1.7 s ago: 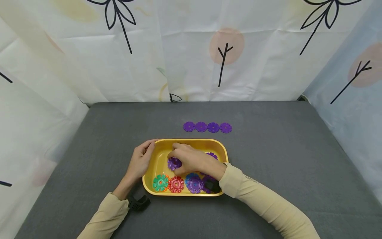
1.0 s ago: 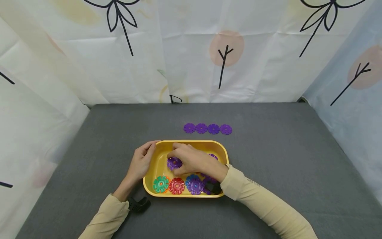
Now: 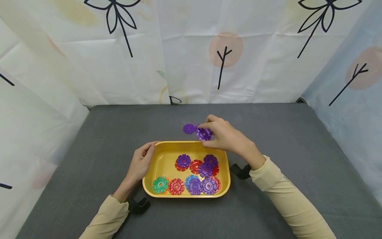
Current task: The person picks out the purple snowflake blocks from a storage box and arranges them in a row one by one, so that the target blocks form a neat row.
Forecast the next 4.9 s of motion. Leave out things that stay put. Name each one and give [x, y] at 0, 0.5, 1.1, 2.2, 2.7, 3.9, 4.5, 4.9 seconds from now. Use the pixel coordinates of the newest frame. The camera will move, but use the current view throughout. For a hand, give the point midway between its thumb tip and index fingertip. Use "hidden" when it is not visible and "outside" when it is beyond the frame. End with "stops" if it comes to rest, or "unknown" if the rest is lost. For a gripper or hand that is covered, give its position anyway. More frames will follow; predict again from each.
purple snowflake block: [204, 133] [228, 126] [240, 129] [238, 130] stops
right hand: [199, 136] [223, 127] [237, 130] [233, 129] [225, 125] [172, 157] [177, 166] [179, 169]

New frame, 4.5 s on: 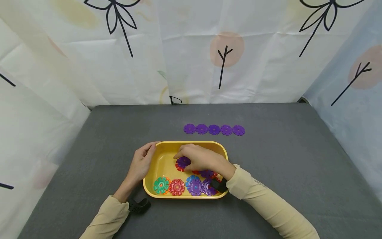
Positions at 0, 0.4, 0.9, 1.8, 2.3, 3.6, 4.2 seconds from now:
purple snowflake block: [184, 161] [184, 164] [184, 166] [186, 154] [203, 141] [253, 128] [253, 130]
right hand: [178, 166] [179, 169] [180, 173] [180, 159] [196, 145] [247, 130] [250, 131]

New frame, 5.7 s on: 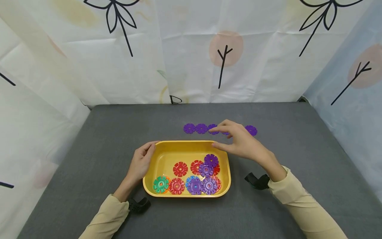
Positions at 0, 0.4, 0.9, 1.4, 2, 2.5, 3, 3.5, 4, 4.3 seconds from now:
purple snowflake block: [195, 187] [195, 187] [195, 186] [193, 184] [192, 182] [206, 157] [236, 130] [261, 131] stops
right hand: [211, 140] [193, 170] [192, 190] [190, 188] [189, 186] [203, 159] [234, 132] [258, 132] stops

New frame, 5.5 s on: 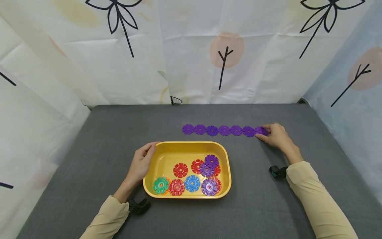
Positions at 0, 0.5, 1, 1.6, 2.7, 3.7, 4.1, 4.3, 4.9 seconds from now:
purple snowflake block: [207, 170] [207, 170] [207, 170] [207, 170] [197, 169] [192, 167] [192, 166] [193, 165] [199, 161]
right hand: [260, 131] [256, 129] [225, 136] [198, 166] [192, 173] [188, 171] [187, 168] [188, 167] [195, 164]

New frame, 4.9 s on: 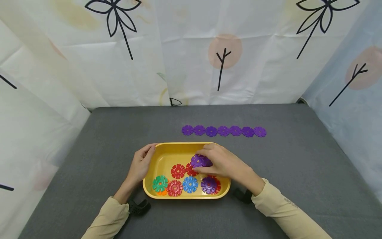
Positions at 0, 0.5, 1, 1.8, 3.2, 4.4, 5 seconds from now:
purple snowflake block: [198, 162] [217, 145] [239, 133] [272, 128] [272, 132] stops
right hand: [194, 165] [213, 148] [236, 134] [269, 128] [272, 131] [212, 143] [195, 163]

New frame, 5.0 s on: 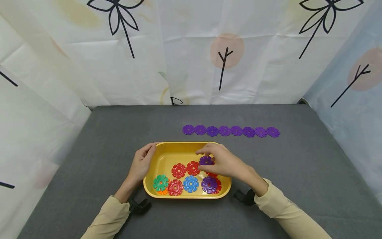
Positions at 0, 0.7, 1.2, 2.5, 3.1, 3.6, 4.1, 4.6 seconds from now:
purple snowflake block: [207, 161] [204, 163] [203, 164] [202, 157] [217, 142] [249, 130] [275, 128] [288, 132]
right hand: [196, 162] [199, 167] [199, 170] [196, 159] [212, 145] [244, 130] [271, 127] [285, 130]

